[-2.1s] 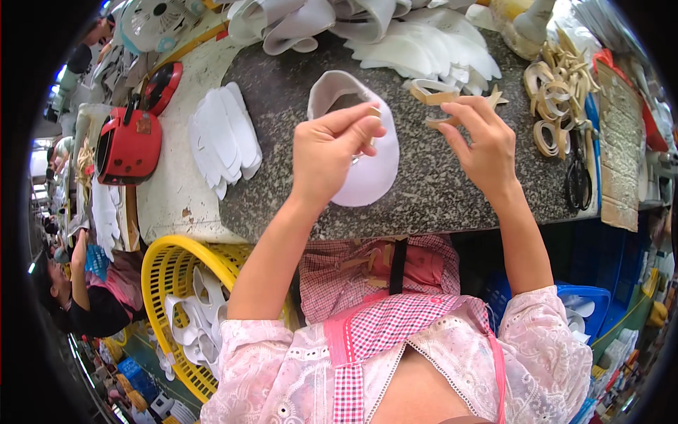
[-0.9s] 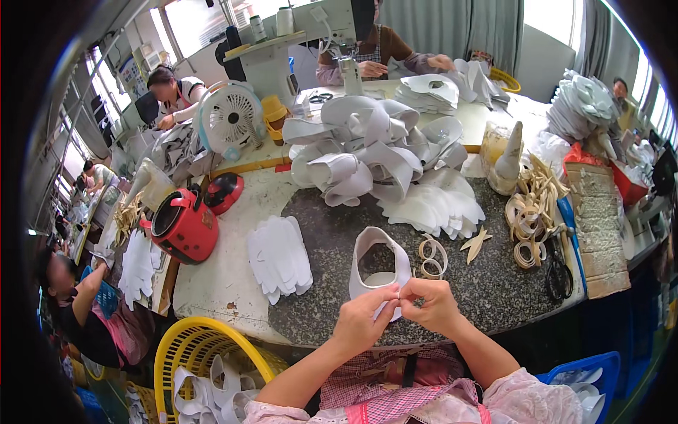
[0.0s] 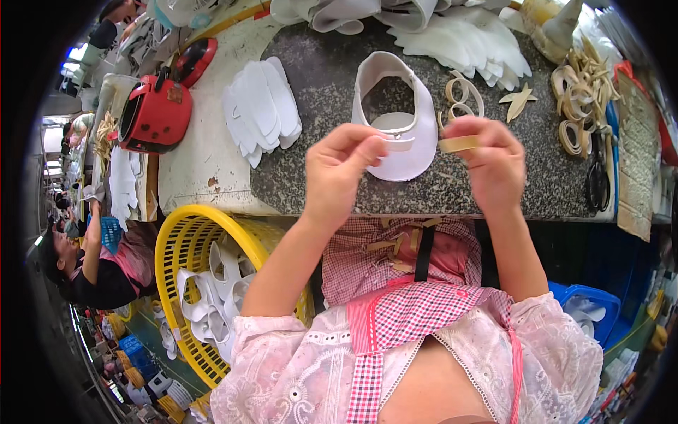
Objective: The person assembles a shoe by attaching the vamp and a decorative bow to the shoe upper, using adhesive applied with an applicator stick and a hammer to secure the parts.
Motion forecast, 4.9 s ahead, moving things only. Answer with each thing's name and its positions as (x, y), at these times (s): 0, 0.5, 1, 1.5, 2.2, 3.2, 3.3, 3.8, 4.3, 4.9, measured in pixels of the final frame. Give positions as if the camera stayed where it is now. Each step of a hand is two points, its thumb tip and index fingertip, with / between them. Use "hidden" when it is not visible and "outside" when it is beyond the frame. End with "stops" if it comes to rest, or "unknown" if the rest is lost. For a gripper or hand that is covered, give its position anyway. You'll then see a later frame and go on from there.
white shoe upper with rhinestone bow: (395, 114) (395, 114) (391, 118) (406, 125) (397, 150) stops
short white adhesive tape strip: (397, 143) (404, 172) (396, 143) (401, 141) hidden hidden hidden hidden hidden hidden
translucent white reinforcement piece: hidden hidden hidden hidden (476, 53) (480, 44) (491, 62) (419, 229) (410, 147) (412, 149)
left hand: (383, 144)/(387, 141) (381, 186)/(398, 172) (370, 162)/(392, 147) (454, 66)/(452, 51) (475, 83)/(466, 63) (459, 89)/(461, 81) (444, 129)/(444, 100) (396, 241)/(401, 224) (387, 153)/(380, 132) (391, 156)/(382, 137)
right hand: (475, 150)/(474, 151) (420, 159)/(423, 159) (412, 143)/(413, 135) (421, 142)/(429, 136) (487, 95)/(488, 92) (523, 28)/(474, 13) (516, 39)/(498, 23) (441, 214)/(445, 207) (435, 138)/(436, 129) (436, 139)/(436, 130)

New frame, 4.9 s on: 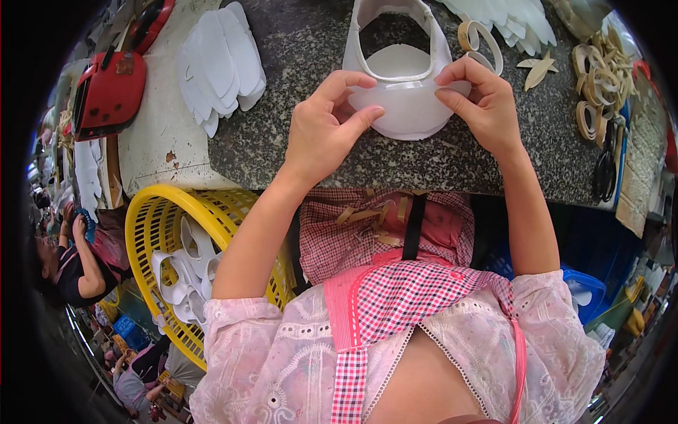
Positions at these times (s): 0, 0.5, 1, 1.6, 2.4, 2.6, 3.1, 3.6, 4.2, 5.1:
white shoe upper with rhinestone bow: (398, 66) (398, 66) (407, 54) (335, 65) (432, 202) (421, 140) (431, 101) (438, 56) (462, 73) (428, 124)
curled length of tan adhesive tape: (480, 46) (480, 46) (480, 46) (530, 26) (565, 36) stops
translucent white reinforcement piece: (407, 104) (398, 97) (407, 93) (352, 108) hidden hidden hidden (425, 56) hidden hidden
left hand: (379, 111)/(368, 87) (362, 101)/(338, 79) (374, 103)/(383, 86) (270, 29)/outside (396, 242)/(438, 198) (368, 80)/(370, 70) (378, 76)/(363, 7) (359, 103)/(361, 23) (400, 74)/(397, 64) (369, 183)/(374, 149)
right hand: (438, 94)/(439, 83) (429, 93)/(434, 83) (449, 117)/(446, 94) (544, 33)/(546, 24) (461, 212)/(454, 172) (449, 106)/(464, 99) (478, 81)/(499, 81) (495, 51)/(443, 23) (428, 67)/(417, 64) (425, 176)/(413, 162)

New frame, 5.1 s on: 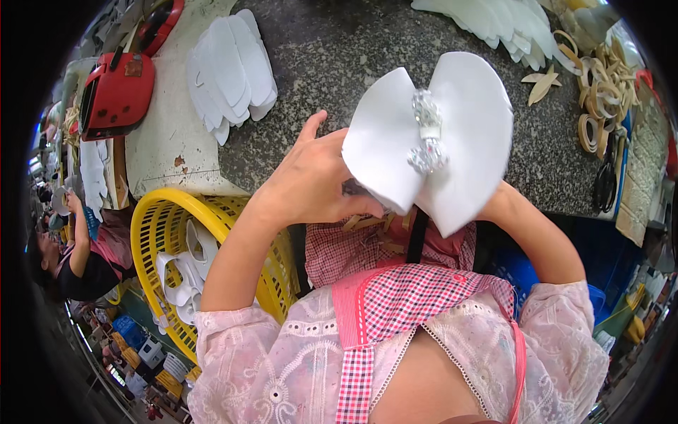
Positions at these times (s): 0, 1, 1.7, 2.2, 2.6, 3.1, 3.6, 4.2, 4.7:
white shoe upper with rhinestone bow: (432, 143) (380, 83) stops
white oblong heel stiffener: hidden (207, 87) hidden (99, 106) (107, 98) (107, 100) (105, 86) (93, 144) (69, 133)
left hand: (374, 199)/(379, 166) (237, 108)/(231, 93) unknown
right hand: (428, 191)/(417, 178) (394, 110)/(476, 35) (263, 164)/(237, 116) (267, 166)/(240, 124) (267, 166)/(242, 125) (271, 164)/(242, 124) (269, 154)/(243, 121) (270, 146)/(238, 133) (303, 158)/(265, 146)

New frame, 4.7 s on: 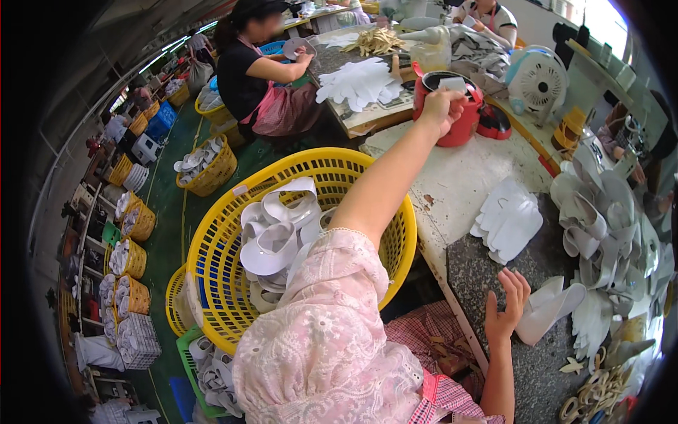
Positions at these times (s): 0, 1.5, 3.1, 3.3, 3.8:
white shoe upper with rhinestone bow: (547, 308) (549, 317) (534, 318) (539, 316) (532, 337)
white oblong heel stiffener: (452, 87) (559, 355) (544, 369) (520, 352) hidden
left hand: (461, 93)/(460, 92) (532, 310)/(534, 304) (508, 310)/(508, 313) (506, 316)/(510, 321) (502, 320)/(511, 320)
right hand: (496, 294)/(502, 275) (548, 355)/(556, 355) (535, 380)/(544, 375) (511, 354)/(522, 345) (504, 350)/(512, 343)

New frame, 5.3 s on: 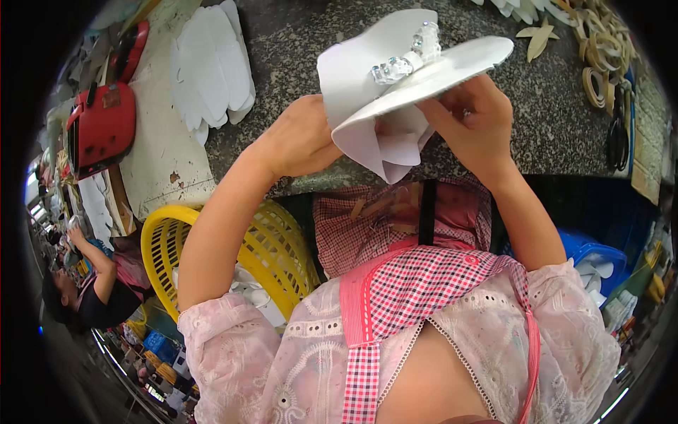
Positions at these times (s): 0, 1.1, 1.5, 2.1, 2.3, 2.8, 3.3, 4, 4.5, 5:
white shoe upper with rhinestone bow: (403, 93) (421, 88) (397, 85) (335, 129) (331, 131) (347, 28) (347, 34) (360, 56) (363, 66) (359, 73)
white oblong heel stiffener: (398, 143) (411, 135) (395, 129) (368, 155) (359, 165) (360, 44) (350, 50) (375, 84) (373, 94) (375, 101)
left hand: (352, 141)/(372, 120) (367, 133)/(377, 123) (325, 130)/(341, 114) (337, 204)/(344, 174) (337, 198)/(341, 190) (333, 91)/(346, 81) (348, 110)/(368, 94) (367, 133)/(374, 103) (363, 135)/(369, 110) (355, 139)/(367, 102)
right hand: (421, 103)/(428, 76) (444, 127)/(453, 119) (427, 150)/(400, 107) (393, 153)/(378, 133) (388, 153)/(377, 144) (385, 40)/(394, 27) (383, 64)/(377, 50) (391, 65)/(388, 50) (408, 96)/(399, 85) (410, 101)/(399, 91)

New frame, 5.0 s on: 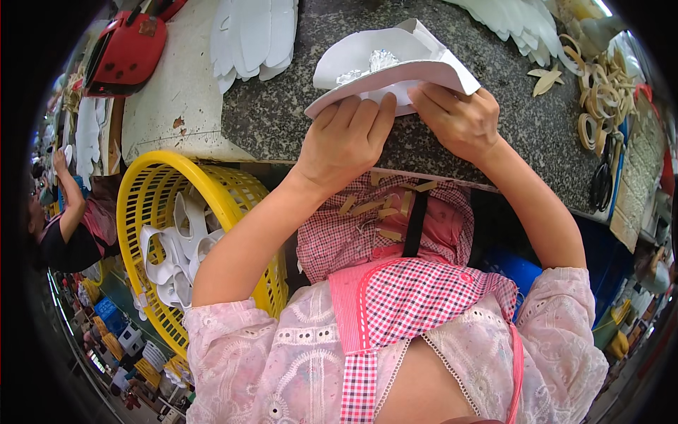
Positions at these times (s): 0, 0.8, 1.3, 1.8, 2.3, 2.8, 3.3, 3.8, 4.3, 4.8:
white shoe upper with rhinestone bow: (392, 69) (410, 67) (427, 58) (425, 60) (419, 51) (440, 33) (458, 52) (406, 41) (370, 69) (376, 72)
white oblong heel stiffener: (398, 96) (415, 93) (417, 82) (420, 87) (421, 75) hidden hidden hidden hidden hidden
left hand: (371, 125)/(393, 94) (376, 129)/(375, 118) (392, 120)/(410, 94) (403, 121)/(411, 98) (403, 120)/(410, 102) (358, 71)/(351, 26) (466, 85)/(457, 39) (369, 87)/(379, 75) (340, 106)/(341, 106) (347, 116)/(351, 110)
right hand: (427, 105)/(421, 94) (457, 101)/(439, 76) (469, 108)/(448, 72) (459, 110)/(444, 71) (444, 114)/(428, 86) (462, 77)/(459, 72) (502, 87)/(485, 61) (527, 28)/(526, 19) (565, 90)/(559, 73) (550, 98)/(557, 97)

